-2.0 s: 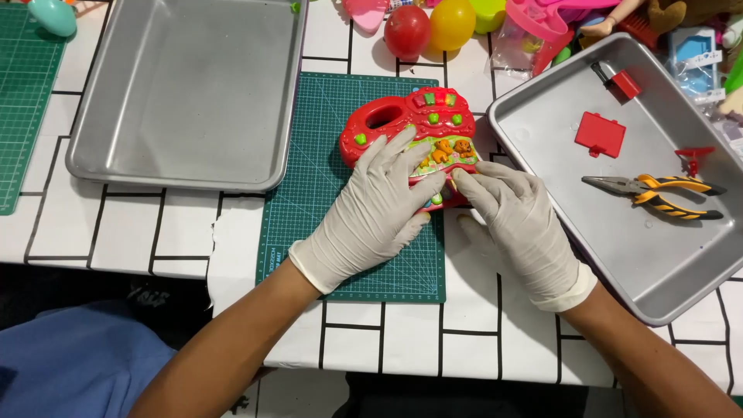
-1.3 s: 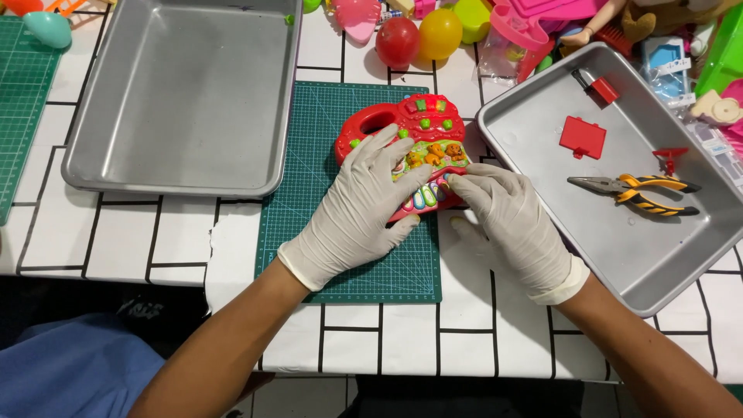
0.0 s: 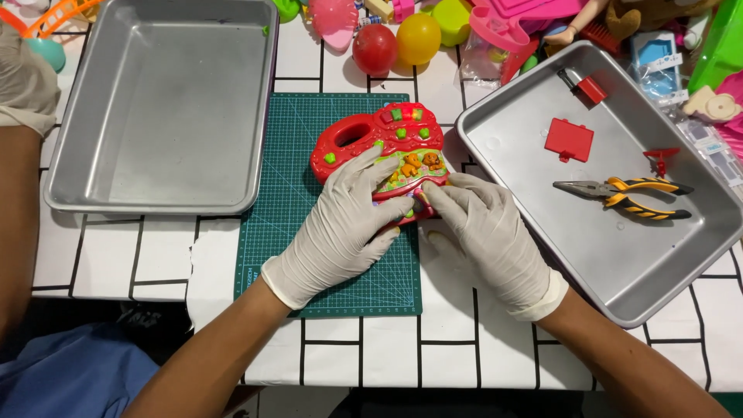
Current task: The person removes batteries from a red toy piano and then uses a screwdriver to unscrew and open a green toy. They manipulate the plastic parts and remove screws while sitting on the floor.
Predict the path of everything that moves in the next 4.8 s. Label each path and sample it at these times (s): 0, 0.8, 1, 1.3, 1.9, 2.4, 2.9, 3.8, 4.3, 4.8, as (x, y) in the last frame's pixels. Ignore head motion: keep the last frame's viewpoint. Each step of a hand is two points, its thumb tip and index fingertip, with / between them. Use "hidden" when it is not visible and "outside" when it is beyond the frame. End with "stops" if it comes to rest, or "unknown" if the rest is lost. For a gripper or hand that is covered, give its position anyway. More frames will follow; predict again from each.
red toy piano: (382, 159) (382, 159) (382, 159) (382, 159) (389, 135) (401, 99) (363, 48) (383, 232) (399, 197) (412, 198)
left hand: (401, 231)/(414, 200) (398, 231)/(409, 203) (395, 231)/(402, 182) (365, 193)/(354, 135) (415, 204)/(421, 93) (406, 150)/(405, 69) (358, 59)/(339, 26) (345, 245)/(332, 223) (375, 207)/(348, 173) (381, 222)/(349, 180)
right hand: (434, 235)/(424, 186) (438, 228)/(421, 202) (439, 237)/(427, 192) (519, 242)/(524, 219) (643, 202)/(628, 171) (624, 193)/(624, 169) (602, 216)/(608, 198) (421, 259)/(386, 223) (421, 233)/(407, 193) (423, 242)/(406, 204)

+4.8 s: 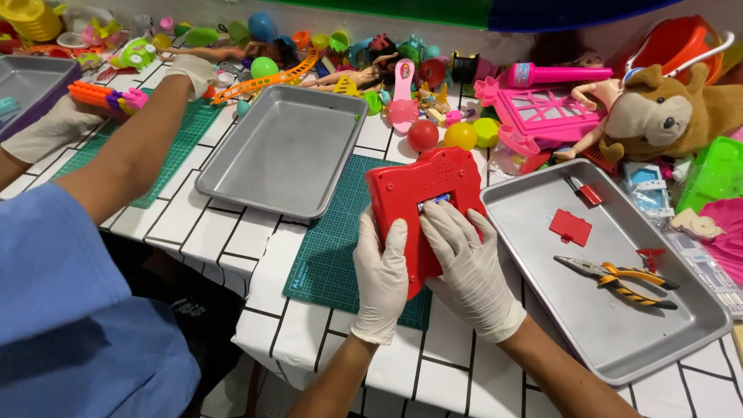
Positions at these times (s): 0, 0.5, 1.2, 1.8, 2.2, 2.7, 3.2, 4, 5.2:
red toy piano: (426, 215) (416, 208) (468, 197) (450, 200) (440, 199) (442, 201) (448, 202) stops
left hand: (402, 215)/(388, 193) (413, 241)/(372, 207) (466, 245)/(489, 222) (401, 214)/(393, 195) (405, 228)/(380, 193) (411, 232)/(386, 191) (425, 239)/(390, 194) stops
right hand: (432, 266)/(421, 217) (437, 245)/(472, 185) (500, 228)/(505, 184) (474, 227)/(496, 175) (457, 237)/(490, 180) (453, 239)/(495, 183) (436, 238)/(498, 172) (436, 235)/(503, 177) (439, 241)/(515, 175)

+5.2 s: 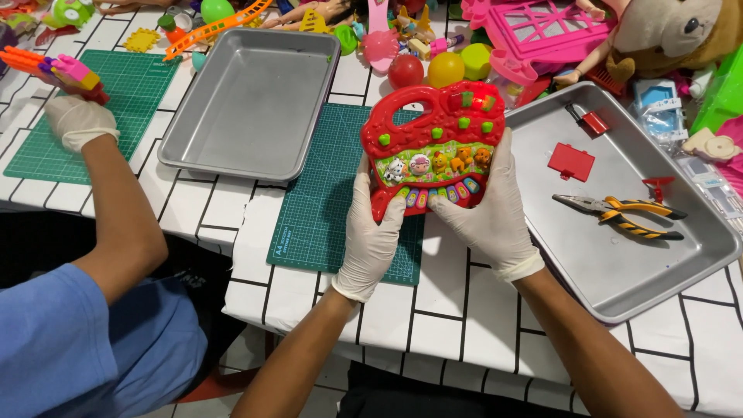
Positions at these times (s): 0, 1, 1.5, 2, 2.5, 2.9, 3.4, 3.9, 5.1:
red toy piano: (433, 151) (432, 150) (431, 152) (431, 149) (433, 150) (430, 151) (430, 149) (441, 140) (419, 169)
left hand: (409, 190)/(369, 143) (410, 191)/(368, 145) (411, 190)/(371, 141) (412, 195)/(368, 147) (408, 192)/(367, 147) (406, 189)/(366, 146) (405, 192)/(365, 148) (406, 186)/(368, 140) (426, 203)/(405, 171)
right hand: (425, 194)/(508, 110) (425, 197)/(499, 112) (423, 197)/(497, 115) (436, 195)/(504, 115) (436, 197)/(504, 114) (439, 191)/(498, 117) (436, 192)/(503, 118) (484, 179)/(523, 116) (468, 198)/(457, 156)

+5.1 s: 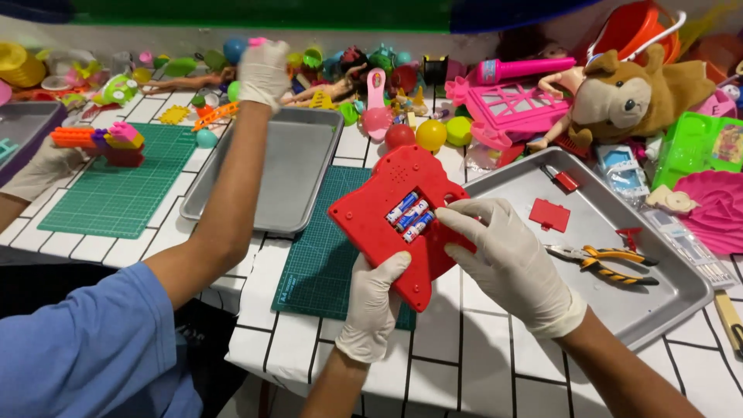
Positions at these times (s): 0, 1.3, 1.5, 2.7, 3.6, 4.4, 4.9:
red toy piano: (406, 221) (428, 192) (426, 192) (414, 193) (424, 202) stops
blue and white AA battery: (402, 208) hidden hidden (452, 177) hidden (531, 238) (531, 238)
blue and white AA battery: (411, 216) (411, 216) (411, 216) (411, 216) (411, 216) (494, 198) (488, 197)
left hand: (413, 250)/(395, 222) (439, 246)/(420, 200) (430, 248)/(410, 188) (443, 221)/(413, 195) (445, 238)/(418, 210) (462, 244)/(425, 208) (462, 254)/(429, 213)
right hand: (449, 245)/(437, 209) (451, 215)/(460, 184) (444, 216)/(451, 186) (461, 195)/(451, 179) (452, 223)/(453, 199) (445, 216)/(453, 187) (455, 201)/(461, 189)

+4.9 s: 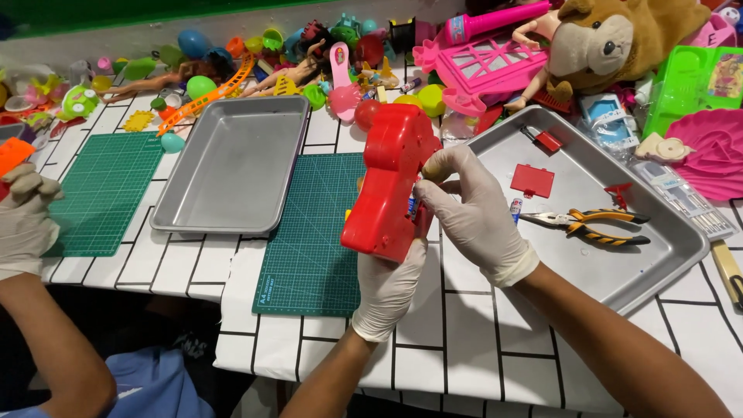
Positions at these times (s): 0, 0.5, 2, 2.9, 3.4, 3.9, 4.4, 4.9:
red toy piano: (391, 183) (362, 190) (376, 188) (394, 193) (392, 190) (388, 198) (396, 207) (397, 208)
blue and white AA battery: (418, 186) (511, 187) hidden (493, 206) stops
blue and white AA battery: (412, 206) (412, 206) (412, 206) (410, 203) (408, 216) (454, 204) (487, 196) (517, 188)
left hand: (436, 237)/(397, 198) (387, 213)/(354, 188) (405, 237)/(396, 215) (416, 242)/(397, 214) (413, 232)/(395, 203) (402, 240)/(381, 202) (380, 256)/(376, 200) (379, 241)/(380, 210)
right hand: (418, 183)/(423, 170) (505, 174)/(510, 157) (390, 223)/(412, 213) (417, 222)/(431, 217) (414, 223)/(416, 214) (436, 226)/(427, 215) (552, 186)/(540, 187) (524, 183)/(511, 172)

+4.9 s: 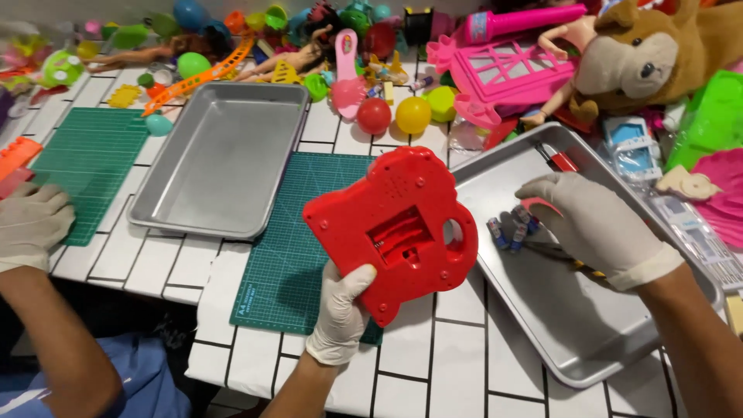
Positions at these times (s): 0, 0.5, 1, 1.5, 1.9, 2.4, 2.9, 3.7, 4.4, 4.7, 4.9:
red toy piano: (392, 232) (400, 234) (422, 223) (343, 208) (355, 168) (348, 22) (383, 49) (377, 27) (394, 177) (425, 214) (436, 239)
red battery cover: (539, 207) (539, 207) (539, 207) (539, 207) (539, 207) (539, 207) (539, 207) (544, 204) (553, 198) (505, 213) (480, 228)
left hand: (370, 269)/(374, 232) (377, 267)/(378, 232) (378, 248)/(373, 213) (329, 214)/(301, 196) (331, 142)/(325, 147) (317, 16)/(309, 12) (358, 35)/(348, 44) (346, 37)/(333, 34) (347, 178)/(343, 166) (373, 195)/(372, 172) (394, 196)/(398, 178)
right hand: (533, 211)/(520, 196) (472, 259)/(455, 215) (493, 233)/(480, 189) (512, 221)/(502, 198) (510, 244)/(504, 216) (501, 245)/(501, 218) (499, 242)/(499, 216) (566, 215)/(557, 189) (585, 190)/(569, 169) (531, 192)/(505, 175) (490, 213)/(468, 204)

